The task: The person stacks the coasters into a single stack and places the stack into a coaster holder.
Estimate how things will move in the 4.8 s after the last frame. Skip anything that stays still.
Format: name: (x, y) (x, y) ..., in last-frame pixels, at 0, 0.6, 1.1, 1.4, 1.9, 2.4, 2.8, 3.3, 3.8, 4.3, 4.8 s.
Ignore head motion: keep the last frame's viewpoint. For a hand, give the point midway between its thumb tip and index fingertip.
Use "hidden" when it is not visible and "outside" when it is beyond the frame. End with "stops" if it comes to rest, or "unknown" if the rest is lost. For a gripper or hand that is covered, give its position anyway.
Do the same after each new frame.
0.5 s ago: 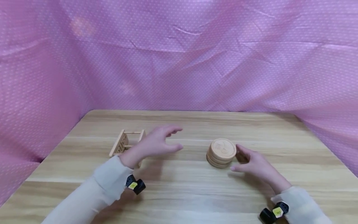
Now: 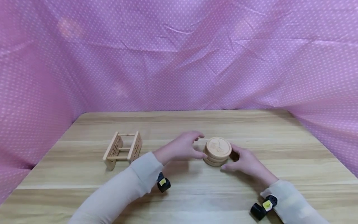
stack of round wooden coasters: (217, 151) (218, 151) (218, 150) (218, 150) (217, 150) (214, 148) (212, 149) (208, 150) (206, 150) stops
left hand: (203, 145) (218, 146) (217, 147) (217, 147) (216, 147) (212, 146) (209, 146) (207, 149) (202, 149) (199, 150) (199, 152)
right hand: (221, 154) (217, 154) (213, 153) (213, 154) (214, 154) (213, 151) (213, 150) (210, 151) (207, 150) (205, 149) (203, 152)

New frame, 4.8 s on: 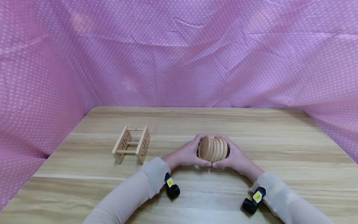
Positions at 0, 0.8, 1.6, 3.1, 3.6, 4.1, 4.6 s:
stack of round wooden coasters: (213, 149) (207, 150) (183, 141) (135, 130) (128, 131) (126, 132) (128, 136)
left hand: (207, 150) (203, 152) (181, 144) (135, 133) (127, 132) stops
right hand: (211, 150) (204, 149) (183, 141) (134, 131) (127, 131) (123, 132) (127, 136)

